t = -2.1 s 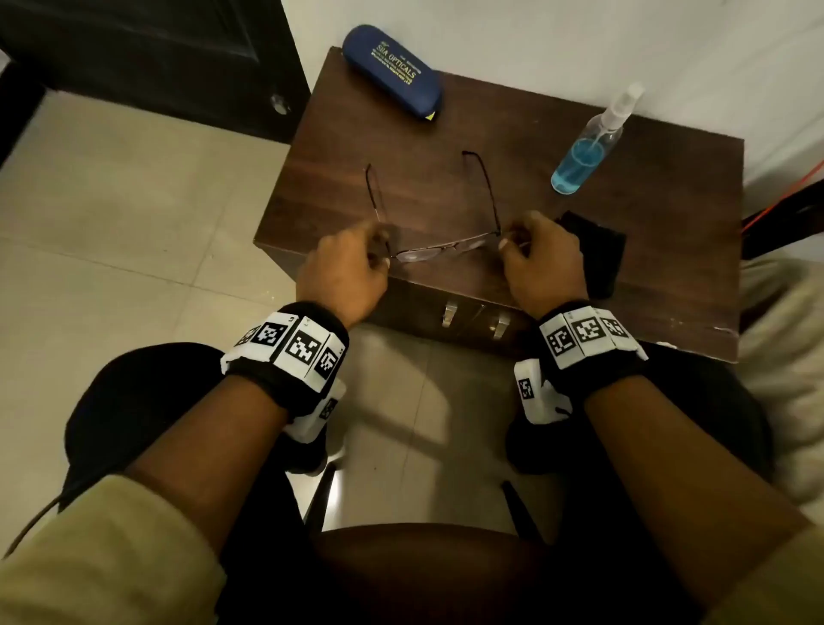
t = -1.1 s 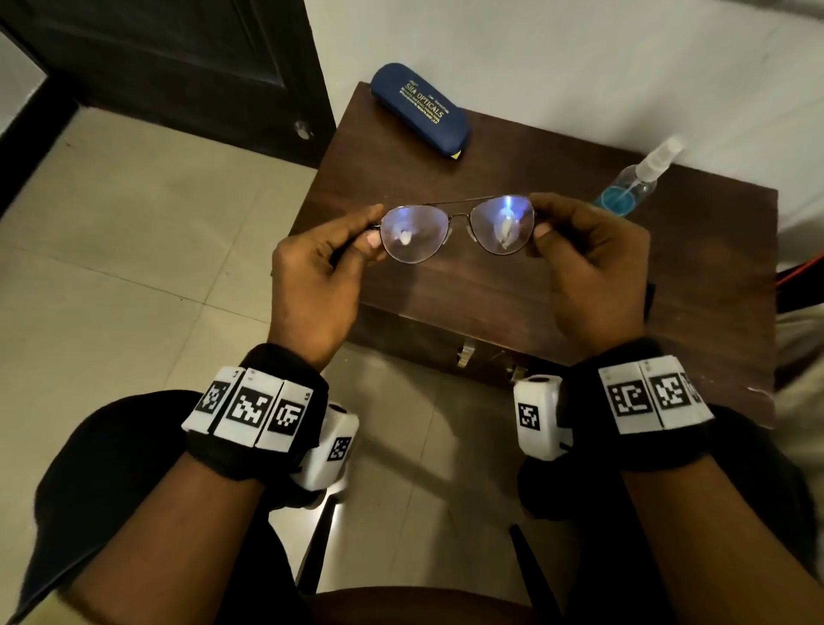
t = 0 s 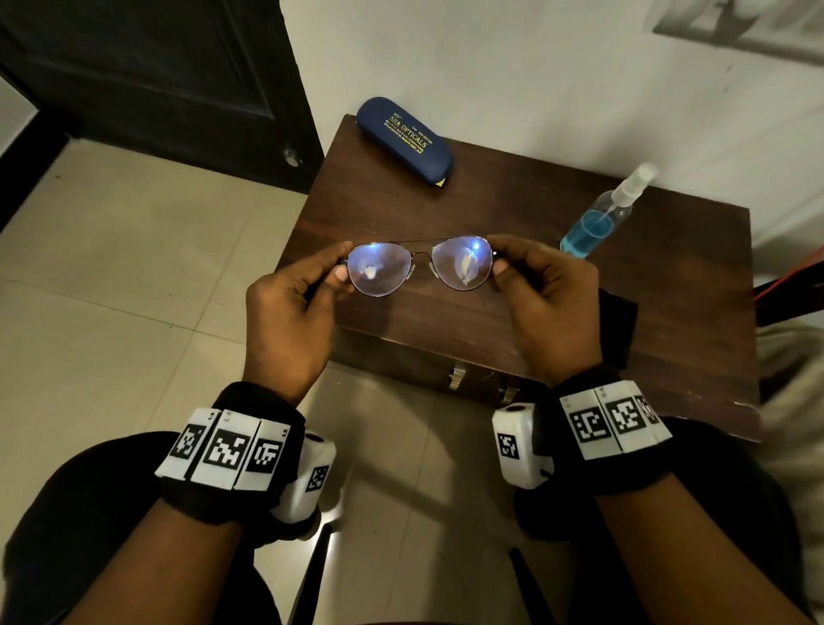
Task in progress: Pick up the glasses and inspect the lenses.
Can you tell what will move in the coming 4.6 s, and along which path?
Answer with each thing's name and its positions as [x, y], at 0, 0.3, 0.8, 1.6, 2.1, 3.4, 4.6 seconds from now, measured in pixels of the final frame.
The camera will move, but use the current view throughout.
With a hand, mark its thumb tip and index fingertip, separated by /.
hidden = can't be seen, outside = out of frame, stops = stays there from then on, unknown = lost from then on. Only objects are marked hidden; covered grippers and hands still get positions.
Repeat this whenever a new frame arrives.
right hand: [501, 260]/[489, 238] [496, 261]/[482, 239] [497, 262]/[479, 241] [486, 255]/[490, 242] [483, 262]/[488, 244] [484, 262]/[490, 244] [494, 247]/[493, 234]

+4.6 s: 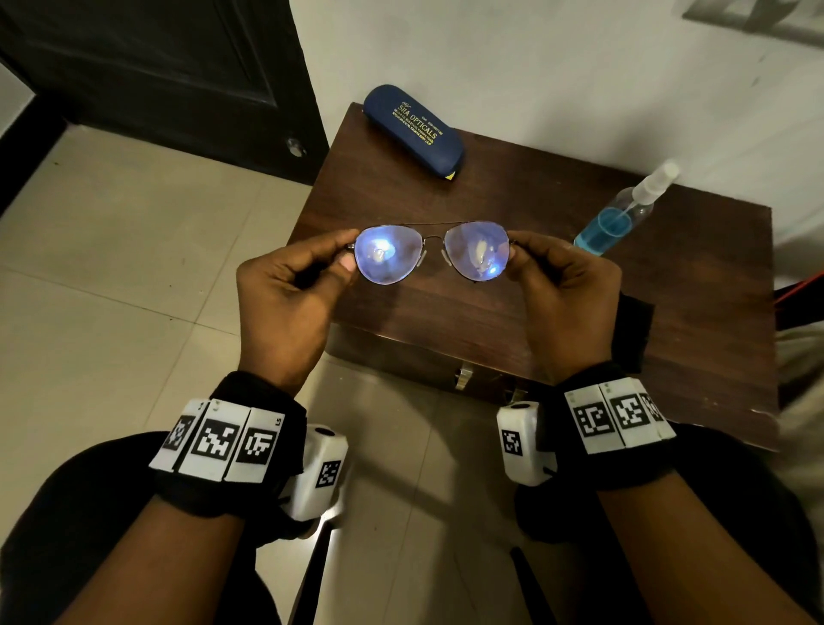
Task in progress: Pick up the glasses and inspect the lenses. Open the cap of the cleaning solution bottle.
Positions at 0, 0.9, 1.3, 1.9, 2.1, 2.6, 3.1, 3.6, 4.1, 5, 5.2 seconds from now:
metal-framed glasses: [433, 246] [432, 254] [429, 278] [428, 296] stops
spray bottle of blue solution: [622, 214] [622, 214] [622, 214] [622, 214] [622, 214] [622, 214] [622, 214] [632, 213] [555, 242] [477, 229] [493, 223]
small clear bottle cap: [664, 174] [664, 174] [664, 174] [664, 174] [664, 174] [664, 174] [664, 174] [674, 177] [640, 234] [547, 225] [584, 202]
left hand: [353, 256]/[354, 224] [357, 263]/[348, 230] [362, 281]/[366, 261] [369, 292]/[374, 280] [373, 295]/[376, 285] [394, 279]/[394, 260] [589, 251]/[574, 213] [633, 238]/[617, 215] [545, 274]/[538, 223] [456, 243]/[457, 198] [480, 242]/[472, 199]
right hand: [508, 246]/[508, 232] [511, 251]/[511, 229] [500, 260]/[495, 250] [489, 282]/[486, 273] [488, 284]/[486, 276] [526, 281]/[523, 273] [693, 208]/[697, 193] [667, 169]/[672, 162] [649, 228]/[640, 227] [552, 220]/[540, 204] [577, 206]/[563, 176]

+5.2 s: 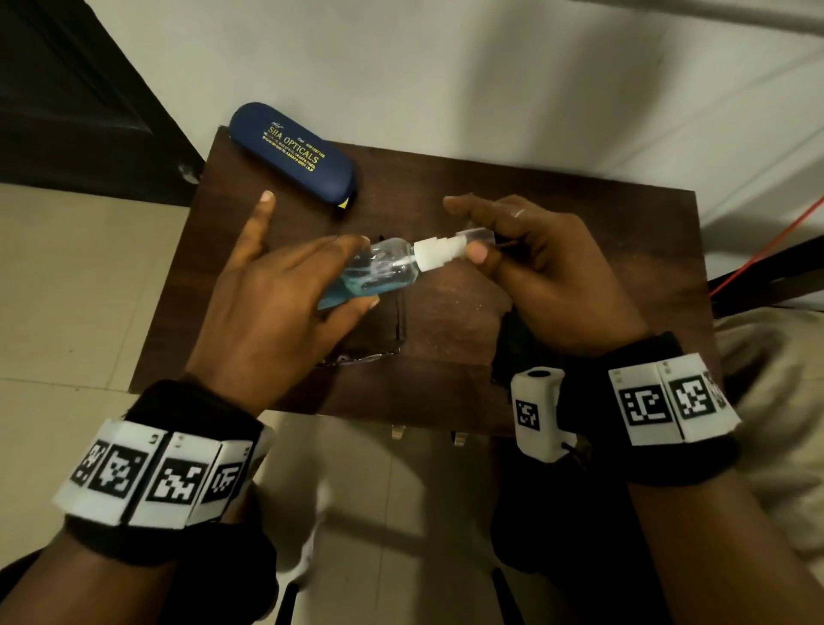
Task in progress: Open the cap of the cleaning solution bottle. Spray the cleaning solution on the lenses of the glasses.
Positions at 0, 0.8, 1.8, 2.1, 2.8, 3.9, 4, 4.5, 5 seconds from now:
metal-framed glasses: [344, 360] [344, 360] [344, 360] [344, 360] [324, 363] [244, 294] [242, 292] [247, 280] [192, 209]
spray bottle of blue solution: [384, 268] [456, 251] [451, 281] [451, 282] [444, 267] [398, 294] [395, 293] [395, 294] [373, 307]
small clear bottle cap: [476, 240] [507, 259] [489, 287] stops
left hand: [369, 296]/[354, 243] [470, 279]/[446, 237] [418, 306]/[407, 257] [339, 324]/[330, 337] [330, 364]/[333, 356] [232, 280]/[236, 312] [230, 277]/[236, 309] [233, 260]/[249, 287] [217, 238]/[211, 220]
right hand: [472, 242]/[451, 206] [501, 263]/[501, 233] [480, 296]/[509, 219] [429, 310]/[475, 236] [418, 281]/[452, 204] [358, 307]/[361, 213] [355, 307]/[357, 215] [350, 306]/[359, 219] [334, 313]/[324, 222]

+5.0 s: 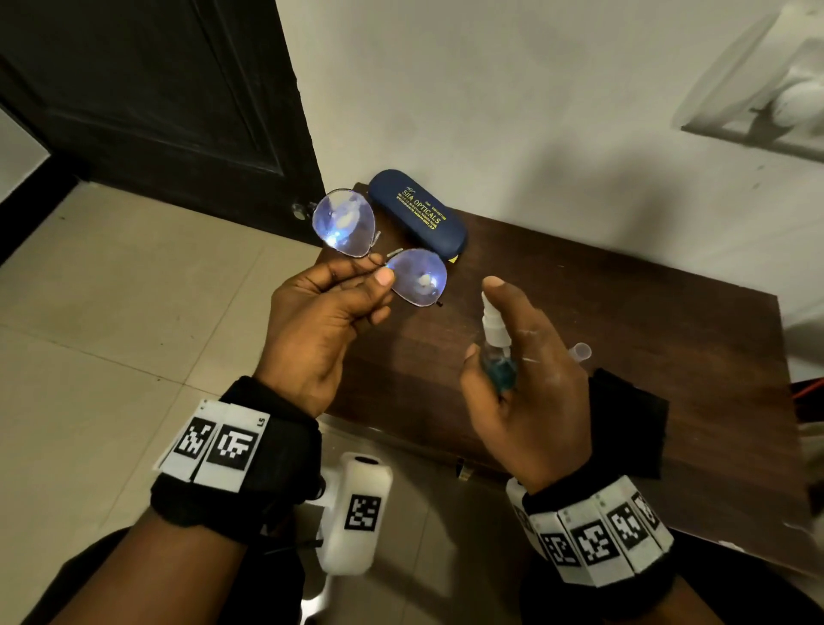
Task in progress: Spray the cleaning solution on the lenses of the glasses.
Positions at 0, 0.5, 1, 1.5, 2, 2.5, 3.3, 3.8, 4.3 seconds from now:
metal-framed glasses: [382, 253] [389, 255] [394, 249] [397, 272] [404, 281] [449, 305] [426, 319] [395, 356] [407, 366]
spray bottle of blue solution: [497, 352] [495, 352] [507, 345] [510, 351] [492, 351] [482, 345] [496, 339] [485, 341] [485, 341]
left hand: [387, 276]/[386, 262] [387, 277]/[389, 267] [391, 270]/[391, 257] [380, 281]/[375, 298] [390, 299]/[390, 303] [446, 328]/[437, 336] [398, 341]/[406, 332] [381, 366]/[386, 354] [393, 372]/[397, 362]
right hand: [473, 351]/[495, 279] [479, 349]/[484, 286] [479, 344]/[512, 275] [477, 351]/[513, 280] [479, 345]/[483, 281] [457, 343]/[473, 263] [464, 345]/[496, 268] [460, 350]/[485, 276] [461, 353]/[483, 276]

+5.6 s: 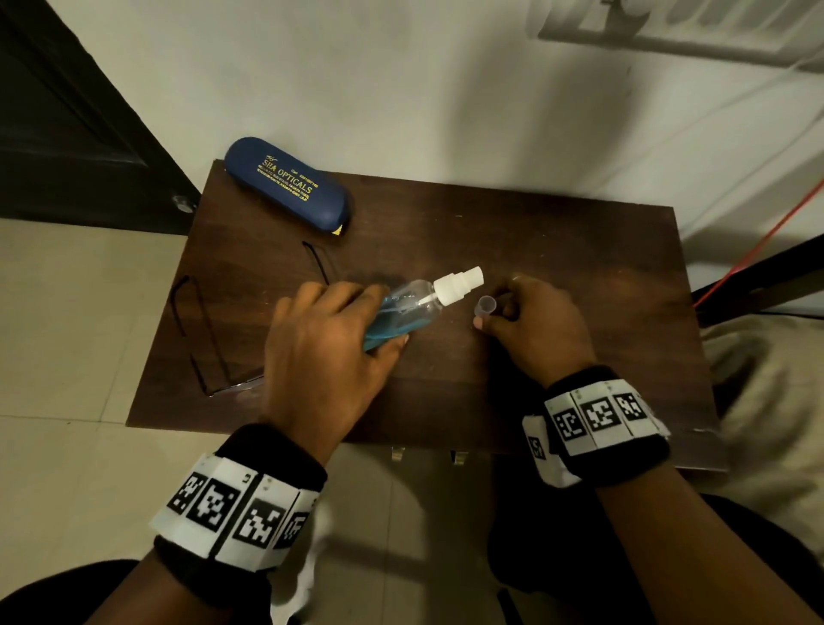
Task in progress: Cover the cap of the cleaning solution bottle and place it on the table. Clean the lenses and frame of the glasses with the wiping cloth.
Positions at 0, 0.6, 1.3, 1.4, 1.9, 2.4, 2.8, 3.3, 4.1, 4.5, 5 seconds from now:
metal-framed glasses: [251, 378] [251, 378] [251, 378] [251, 378] [251, 378] [251, 378] [251, 378] [251, 378] [179, 403] outside outside
spray bottle of blue solution: [407, 308] [386, 296] [411, 303] [418, 301] [468, 258] [472, 258] stops
small clear bottle cap: [485, 307] [471, 269] [480, 269] [486, 264] [493, 224] [487, 223] [493, 220] stops
black wiping cloth: [510, 380] [510, 380] [510, 380] [510, 380] [510, 380] [510, 380] [510, 380] [468, 410] [349, 316] [183, 301] [210, 299]
left hand: [399, 340]/[375, 296] [378, 329]/[355, 281] [410, 323]/[383, 289] [422, 321]/[394, 284] [464, 291]/[454, 261] [468, 287]/[460, 254] [463, 307]/[455, 291] [361, 347]/[351, 348] [273, 345]/[265, 352] [211, 319]/[218, 347] [215, 304]/[227, 328]
right hand: [476, 314]/[488, 299] [465, 280]/[464, 253] [473, 268]/[461, 280] [477, 260]/[465, 257] [481, 263]/[485, 238] [481, 277]/[487, 240] [521, 309]/[535, 273] [479, 386]/[491, 361] [384, 290]/[383, 270] [317, 305]/[293, 242] [334, 319]/[291, 264]

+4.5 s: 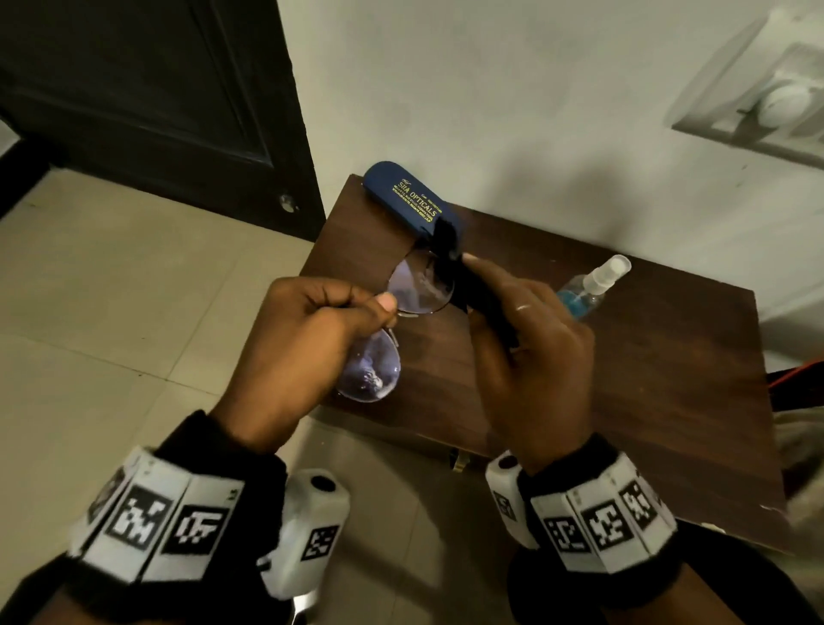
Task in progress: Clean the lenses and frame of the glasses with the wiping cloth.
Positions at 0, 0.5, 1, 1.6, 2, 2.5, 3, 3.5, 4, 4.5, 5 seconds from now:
metal-framed glasses: [394, 322] [394, 316] [386, 327] [420, 325] [413, 325] [406, 328] [409, 336] [397, 319] [387, 310] [395, 323] [407, 327]
black wiping cloth: [466, 277] [447, 287] [430, 267] [454, 253] [455, 257] [449, 266] [433, 264] [442, 262] [444, 267] [425, 257] [448, 257]
left hand: [392, 300]/[393, 324] [385, 290]/[399, 311] [386, 289]/[390, 321] [420, 284]/[407, 324] [416, 281]/[412, 315] [400, 282]/[400, 317] [405, 285]/[399, 319] [397, 282]/[391, 313] [383, 270]/[389, 296] [395, 281]/[396, 310] [404, 283]/[398, 317]
right hand: [482, 306]/[480, 253] [479, 322]/[450, 271] [463, 313]/[431, 260] [478, 291]/[450, 247] [474, 281]/[443, 243] [471, 290]/[438, 254] [451, 296]/[417, 264] [465, 294]/[437, 253] [471, 304]/[440, 257] [454, 304]/[418, 265] [473, 286]/[439, 249]

